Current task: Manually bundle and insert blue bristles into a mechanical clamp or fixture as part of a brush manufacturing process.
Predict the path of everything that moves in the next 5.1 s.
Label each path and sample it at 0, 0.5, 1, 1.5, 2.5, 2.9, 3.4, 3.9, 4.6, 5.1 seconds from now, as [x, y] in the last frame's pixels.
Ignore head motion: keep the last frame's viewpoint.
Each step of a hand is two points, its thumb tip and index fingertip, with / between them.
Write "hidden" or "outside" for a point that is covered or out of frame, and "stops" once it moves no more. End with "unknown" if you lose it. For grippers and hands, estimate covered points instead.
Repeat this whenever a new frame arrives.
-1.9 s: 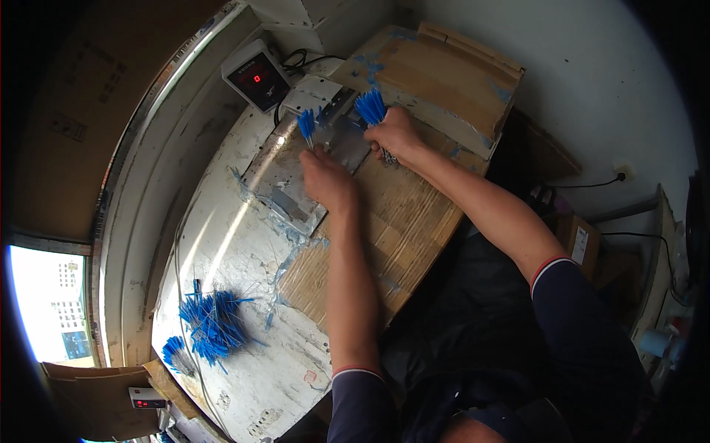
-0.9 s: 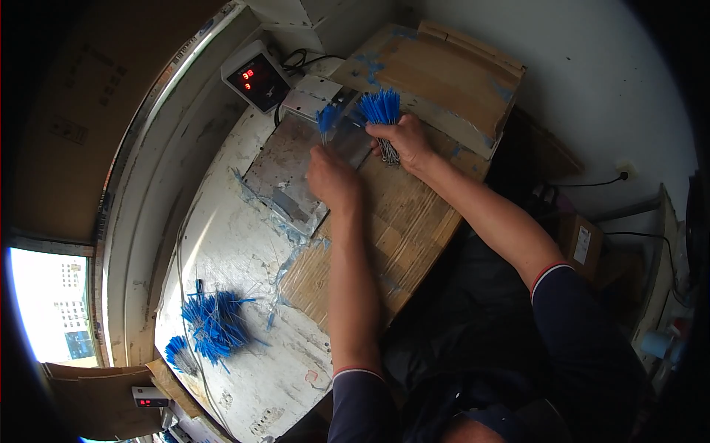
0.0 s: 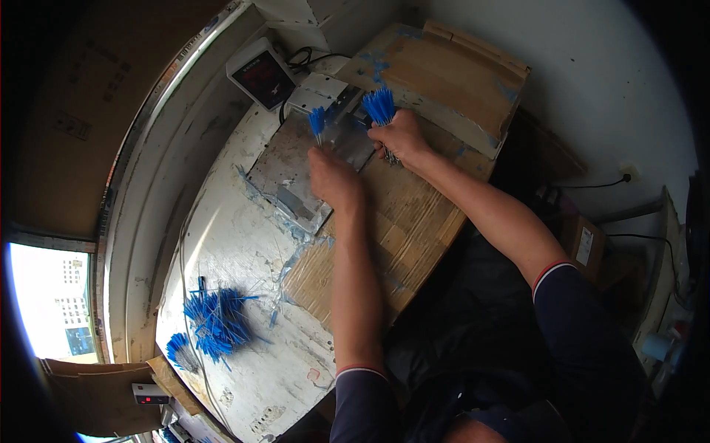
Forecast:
small bunch of blue brushes with wire stems: [317, 124] [318, 125] [334, 119] [345, 120] [320, 123] [318, 125] [336, 121] [341, 126] [305, 180] [302, 187]
left hand: [327, 147]/[325, 153] [326, 145]/[324, 152] [337, 148]/[336, 151] [344, 145]/[340, 149] [328, 146]/[328, 154] [328, 147]/[326, 151] [338, 151]/[335, 152] [342, 150]/[340, 151] [323, 181]/[321, 176] [321, 184]/[317, 181]
right hand: [368, 132]/[373, 130] [367, 129]/[371, 130] [371, 126]/[374, 127] [373, 131]/[379, 131] [372, 131]/[379, 136] [371, 130]/[378, 135] [371, 130]/[377, 137] [368, 129]/[376, 146] [360, 129]/[371, 140] [360, 130]/[371, 141]

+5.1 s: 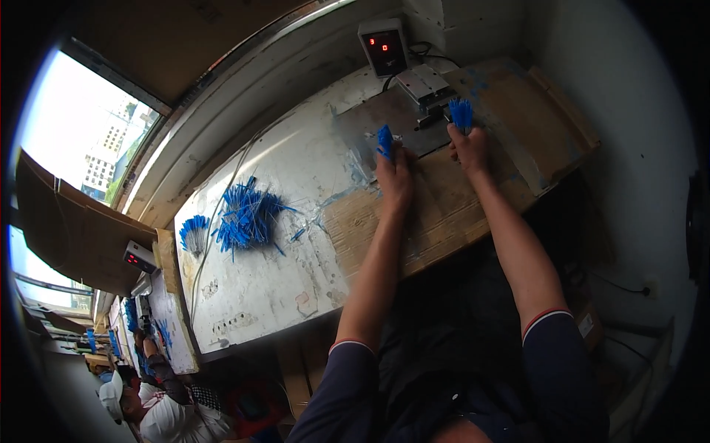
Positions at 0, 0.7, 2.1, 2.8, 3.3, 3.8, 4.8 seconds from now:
large bundle of blue brushes with wire stems: [463, 120] [497, 117] [471, 126] [473, 120] [480, 120] [497, 119] [467, 122]
small bunch of blue brushes with wire stems: [385, 143] [425, 133] [402, 147] [391, 133] [429, 129] [455, 117] [380, 132]
left hand: [401, 149]/[399, 145] [426, 151]/[417, 144] [406, 155]/[402, 162] [398, 136]/[404, 142] [422, 136]/[417, 132] [452, 134]/[444, 125] [392, 133]/[395, 134]
right hand: [450, 125]/[455, 138] [477, 123]/[479, 128] [455, 138]/[459, 140] [456, 133]/[464, 133] [463, 128]/[466, 132] [481, 127]/[479, 131] [452, 134]/[458, 132]

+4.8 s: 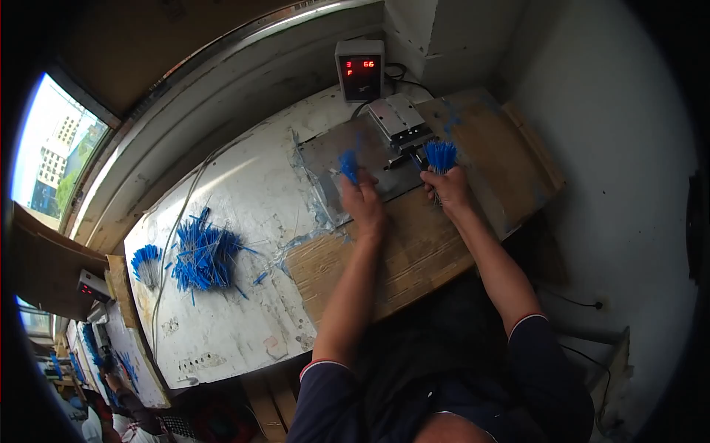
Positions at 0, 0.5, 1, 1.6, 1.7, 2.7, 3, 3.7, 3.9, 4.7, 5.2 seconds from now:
large bundle of blue brushes with wire stems: [440, 163] [449, 163] [451, 162] [456, 170] [456, 170] [445, 170] [444, 162] [447, 162] [448, 164] [451, 171] [450, 170]
small bunch of blue brushes with wire stems: [349, 168] [363, 167] [404, 170] [408, 171] [408, 171] [387, 164] [388, 163] [394, 162] [407, 163] [412, 167] [399, 161]
left hand: [362, 171]/[365, 172] [373, 171]/[377, 172] [393, 183]/[391, 174] [398, 181]/[396, 174] [398, 181]/[396, 174] [392, 173]/[390, 168] [392, 171]/[390, 168] [391, 173]/[386, 167] [396, 179]/[393, 169] [401, 180]/[400, 172] [392, 177]/[390, 172]
right hand: [424, 174]/[430, 172] [431, 172]/[436, 173] [437, 167]/[436, 170] [445, 173]/[445, 174] [445, 173]/[445, 174] [430, 178]/[433, 179] [429, 171]/[433, 171] [429, 164]/[433, 169] [432, 167]/[434, 168] [437, 176]/[439, 177] [437, 176]/[441, 176]

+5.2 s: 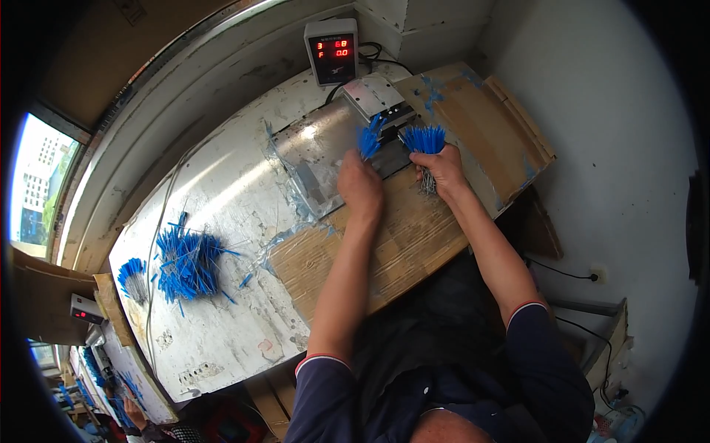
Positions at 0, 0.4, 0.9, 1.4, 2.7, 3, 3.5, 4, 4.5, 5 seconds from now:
small bunch of blue brushes with wire stems: [369, 142] [368, 142] [368, 141] [367, 142] [392, 149] [375, 143] [370, 142] [379, 144] [378, 145] [376, 157]

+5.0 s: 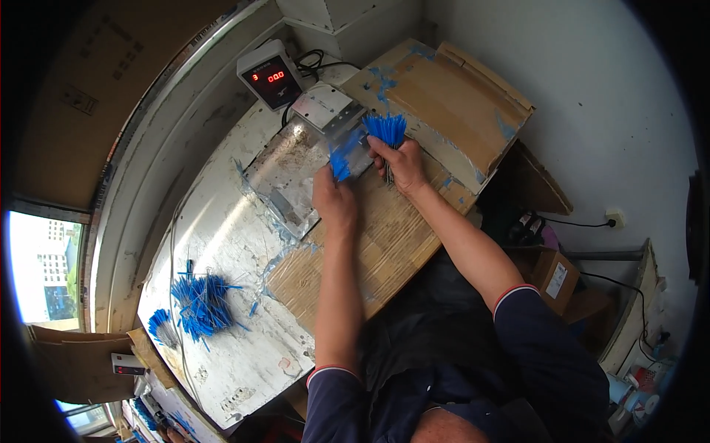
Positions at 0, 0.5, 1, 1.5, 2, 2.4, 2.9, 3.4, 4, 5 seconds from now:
small bunch of blue brushes with wire stems: [341, 165] [356, 168] [341, 165] [299, 168] [314, 175] [334, 172] [325, 179] [345, 180] [320, 177] [326, 161]
left hand: [338, 177]/[336, 167] [346, 179]/[347, 166] [340, 176]/[339, 165] [322, 170]/[324, 161] [335, 182]/[339, 180] [346, 186]/[347, 187] [342, 190]/[340, 193] [351, 194]/[346, 188] [331, 186]/[331, 187] [330, 169]/[324, 171]

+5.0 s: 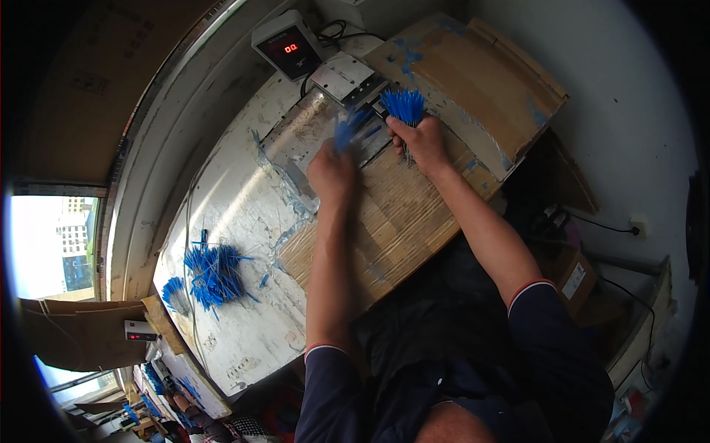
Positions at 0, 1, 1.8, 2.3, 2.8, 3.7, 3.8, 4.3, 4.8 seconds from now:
large bundle of blue brushes with wire stems: [405, 113] [405, 112] [409, 112] [414, 120] [400, 125] [423, 118] [423, 119] [382, 126] [364, 119]
small bunch of blue brushes with wire stems: [345, 134] [352, 133] [349, 160] [370, 175] [342, 168] [344, 162] [336, 161] [367, 157] [367, 169]
left hand: [349, 143]/[342, 144] [353, 144]/[343, 143] [344, 169]/[340, 161] [362, 176]/[361, 166] [352, 168]/[352, 165] [354, 165]/[355, 160] [350, 164]/[357, 160] [366, 172]/[364, 161] [365, 177]/[362, 165]
right hand: [391, 119]/[392, 132] [390, 122]/[393, 128] [394, 118]/[396, 125] [397, 126]/[399, 132] [387, 137]/[391, 142] [401, 121]/[403, 129] [406, 120]/[406, 130] [366, 131]/[371, 142] [350, 132]/[354, 137]

